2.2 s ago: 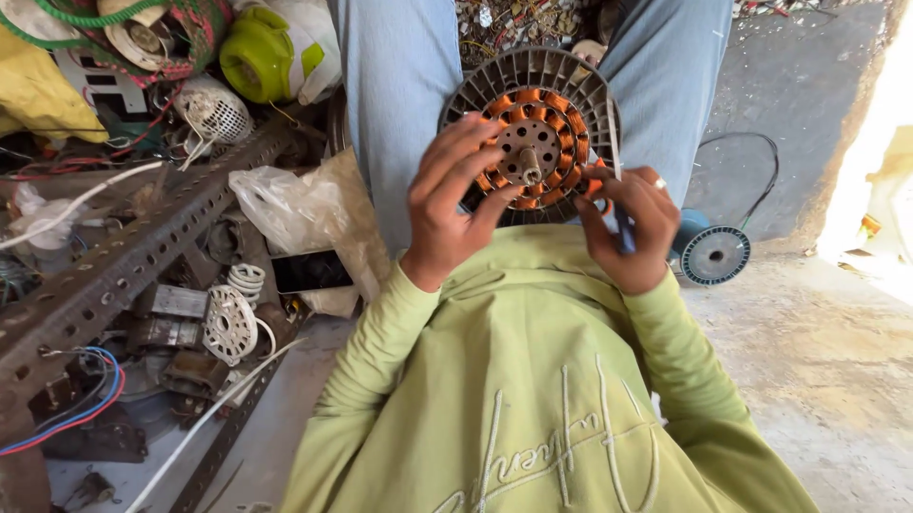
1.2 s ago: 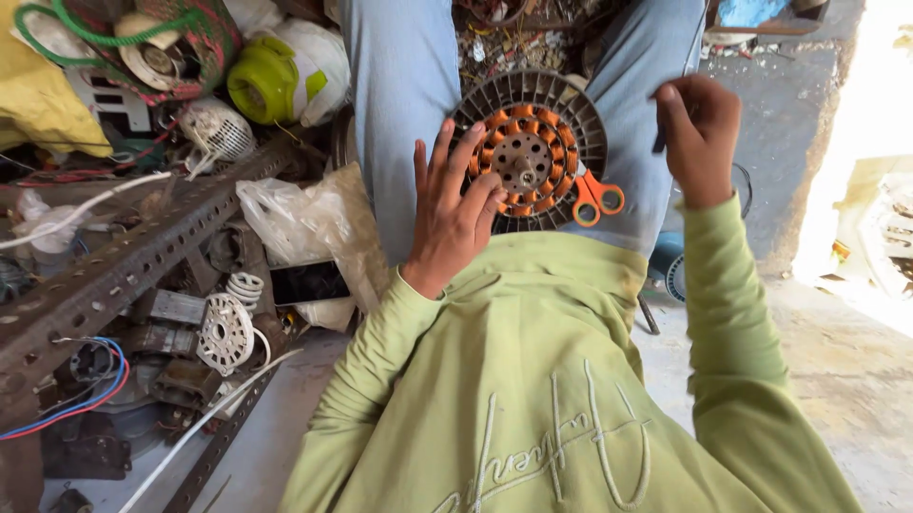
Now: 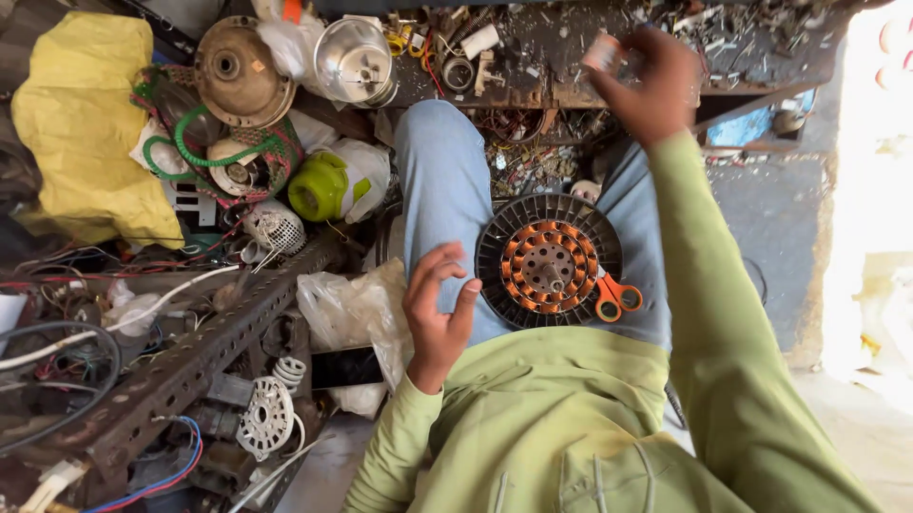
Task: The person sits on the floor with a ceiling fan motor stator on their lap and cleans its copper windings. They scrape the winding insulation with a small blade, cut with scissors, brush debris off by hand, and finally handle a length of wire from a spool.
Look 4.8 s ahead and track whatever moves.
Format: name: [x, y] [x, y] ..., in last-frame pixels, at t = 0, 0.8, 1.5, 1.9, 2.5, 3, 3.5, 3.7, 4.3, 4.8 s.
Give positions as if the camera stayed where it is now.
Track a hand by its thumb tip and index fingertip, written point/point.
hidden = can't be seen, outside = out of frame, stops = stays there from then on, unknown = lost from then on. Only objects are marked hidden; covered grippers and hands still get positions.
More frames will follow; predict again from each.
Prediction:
orange and white matchbox: [601, 53] [578, 356] [557, 339] [559, 337] [563, 334] [557, 341] [554, 325] [532, 313] [553, 321] [549, 329]
left hand: [479, 279]/[468, 276] [556, 344]/[577, 332] [543, 351]/[543, 329] [547, 347]/[543, 330] [548, 347]/[547, 334] [544, 348]/[545, 339] [539, 333]/[536, 324] [523, 323]/[520, 306] [562, 354]/[545, 296] [551, 351]/[547, 307]
right hand: [591, 82]/[619, 47] [578, 355]/[579, 336] [575, 358]/[584, 344] [588, 354]/[591, 342] [583, 349]/[588, 336] [574, 353]/[575, 340] [579, 343]/[580, 335] [591, 341]/[586, 328] [580, 337]/[564, 322] [590, 329]/[572, 306]

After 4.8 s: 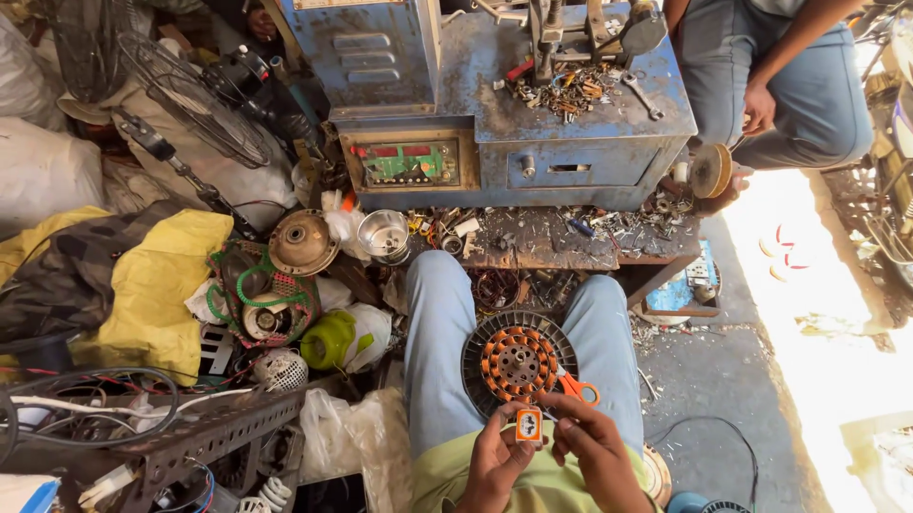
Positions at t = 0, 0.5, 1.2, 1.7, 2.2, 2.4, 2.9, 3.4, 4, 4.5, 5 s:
orange and white matchbox: [528, 425] [516, 419] [526, 423] [521, 422] [466, 336] [478, 330] [515, 313] stops
matchstick: hidden [551, 434] [543, 436] [537, 439] [574, 371] [568, 378] [565, 381] [560, 377] [558, 378] [562, 377] [554, 375]
left hand: [529, 441]/[526, 408] [515, 444]/[512, 418] [528, 450]/[521, 423] [525, 450]/[519, 421] [476, 358]/[462, 343] [505, 344]/[502, 312] [579, 373]/[596, 343] [528, 338]/[546, 316] [508, 338]/[522, 324] unknown
right hand: [563, 426]/[546, 407] [564, 442]/[565, 439] [565, 446]/[551, 429] [562, 443]/[544, 434] [587, 376]/[587, 371] [578, 383]/[578, 379] [579, 389]/[587, 386] [575, 385]/[581, 384] [569, 385]/[572, 385] [574, 388]/[579, 387] [567, 384]/[571, 383]

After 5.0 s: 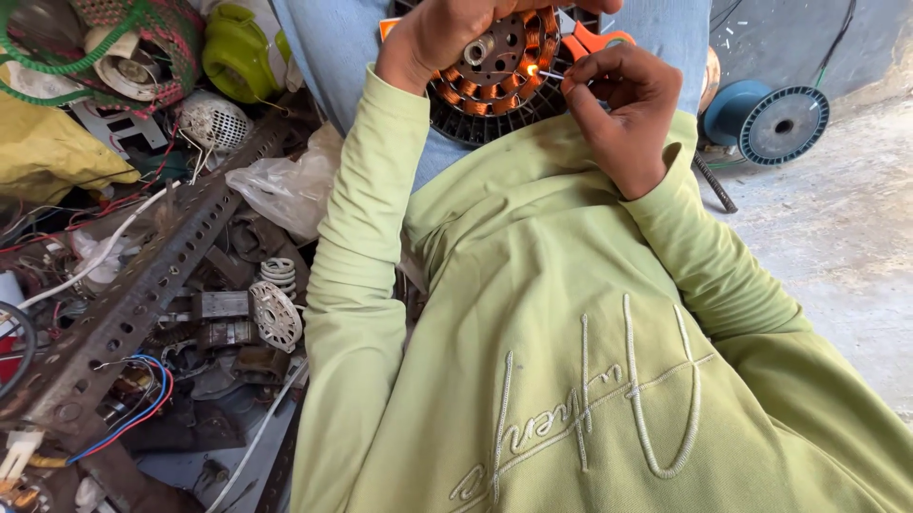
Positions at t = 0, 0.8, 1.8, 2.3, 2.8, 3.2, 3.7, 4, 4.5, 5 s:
matchstick: [549, 74] [553, 66] [555, 69] [558, 66] [563, 59] [558, 59] [554, 61] [544, 68] [546, 62] [547, 58]
left hand: [534, 6]/outside [435, 47]/[437, 45] [431, 58]/[445, 62] [431, 61]/[445, 67] [444, 71]/[443, 25] [487, 63]/[480, 11] [486, 52]/[485, 18] stops
right hand: [572, 82]/[578, 80] [574, 73]/[582, 70] [577, 77]/[584, 73] [579, 74]/[589, 70] [584, 68]/[594, 66] [579, 64]/[592, 63] [576, 68]/[586, 67] [568, 72]/[575, 72] stops

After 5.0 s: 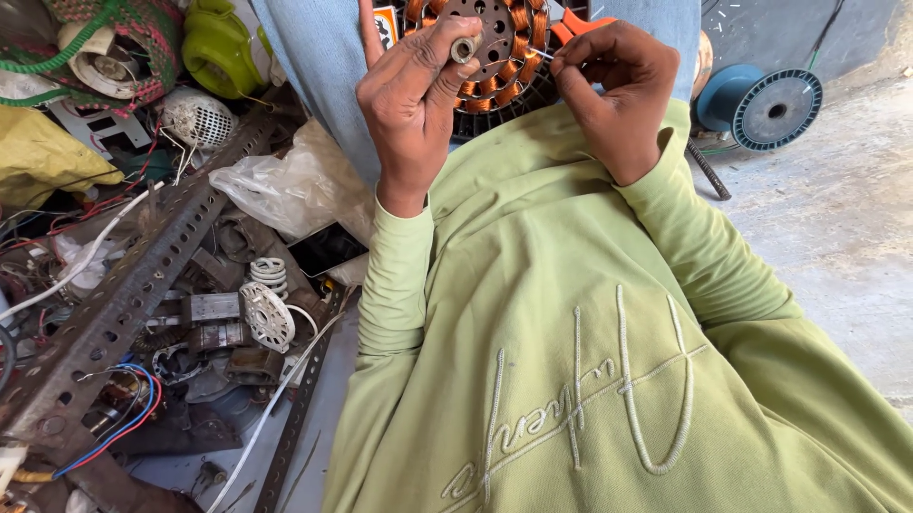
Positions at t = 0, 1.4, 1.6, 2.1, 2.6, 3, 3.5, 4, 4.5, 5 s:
matchstick: [542, 54] [535, 71] [538, 70] [540, 71] [544, 70] [543, 70] [530, 75] [534, 56] [535, 64] [533, 64]
fan stator with copper windings: [478, 38] [483, 41] [483, 41] [486, 43] [486, 45] [490, 45] [496, 32] [494, 20] stops
left hand: [477, 51]/[471, 17] [484, 61]/[472, 26] [483, 61]/[472, 26] [484, 63]/[474, 28] [477, 68]/[473, 31] [462, 63]/[459, 26] [438, 55]/[432, 9] [437, 55]/[436, 15] [428, 62]/[433, 28] [429, 65]/[431, 35]
right hand: [565, 65]/[570, 64] [553, 79]/[567, 82] [557, 78]/[569, 79] [556, 79]/[570, 79] [564, 75]/[576, 73] [559, 76]/[574, 76] [547, 85]/[579, 97] [551, 69]/[569, 89] [548, 72]/[566, 91] [549, 75]/[577, 101]

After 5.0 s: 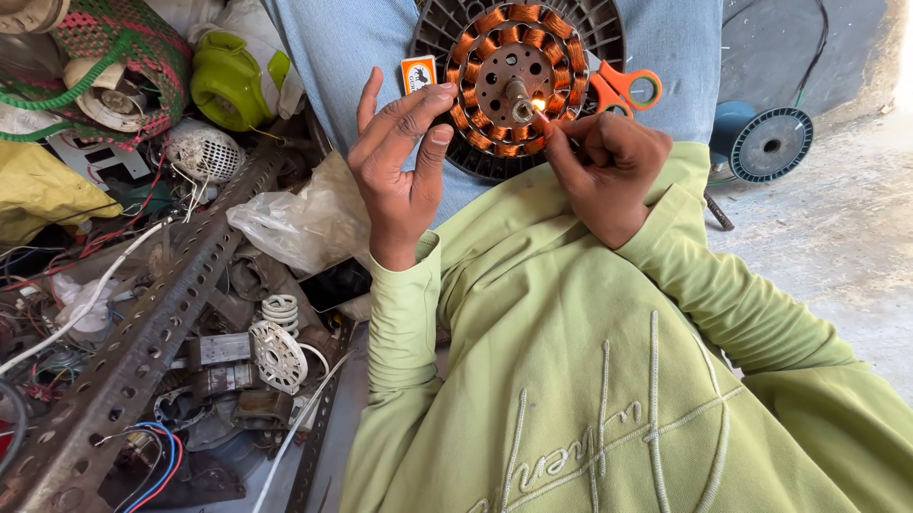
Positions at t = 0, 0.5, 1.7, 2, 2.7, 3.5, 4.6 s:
orange and white matchbox: [419, 77] [419, 77] [419, 77] [419, 77] [419, 77] [443, 68] outside
matchstick: [542, 115] [519, 131] [562, 70] [560, 73] [593, 113] hidden hidden
fan stator with copper windings: [516, 81] [521, 78] [521, 78] [521, 78] [521, 78] [521, 78] [479, 111]
left hand: [449, 123]/[450, 93] [452, 124]/[453, 97] [457, 123]/[455, 104] [458, 125]/[456, 107] [426, 115]/[415, 46] [429, 95]/[399, 46] [483, 166]/[457, 168]
right hand: [557, 126]/[585, 151] [531, 140]/[582, 177] [585, 71]/[644, 73] [583, 74]/[644, 73] [626, 122]/[667, 128] [713, 101]/[725, 97] [541, 143]/[534, 109]

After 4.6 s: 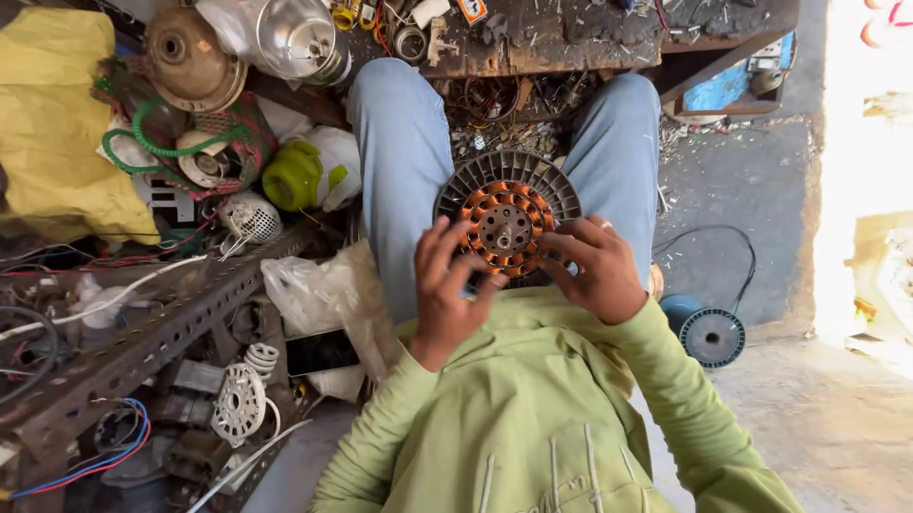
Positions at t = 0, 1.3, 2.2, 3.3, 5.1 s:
fan stator with copper windings: [505, 228] [499, 228] [505, 230] [511, 232] [470, 168]
left hand: [496, 267]/[476, 264] [511, 256]/[512, 242] [506, 248]/[507, 242] [497, 219]/[496, 188] [480, 198]/[465, 170]
right hand: [540, 264]/[541, 239] [540, 247]/[539, 230] [545, 228]/[544, 219] [618, 232]/[621, 222] unknown

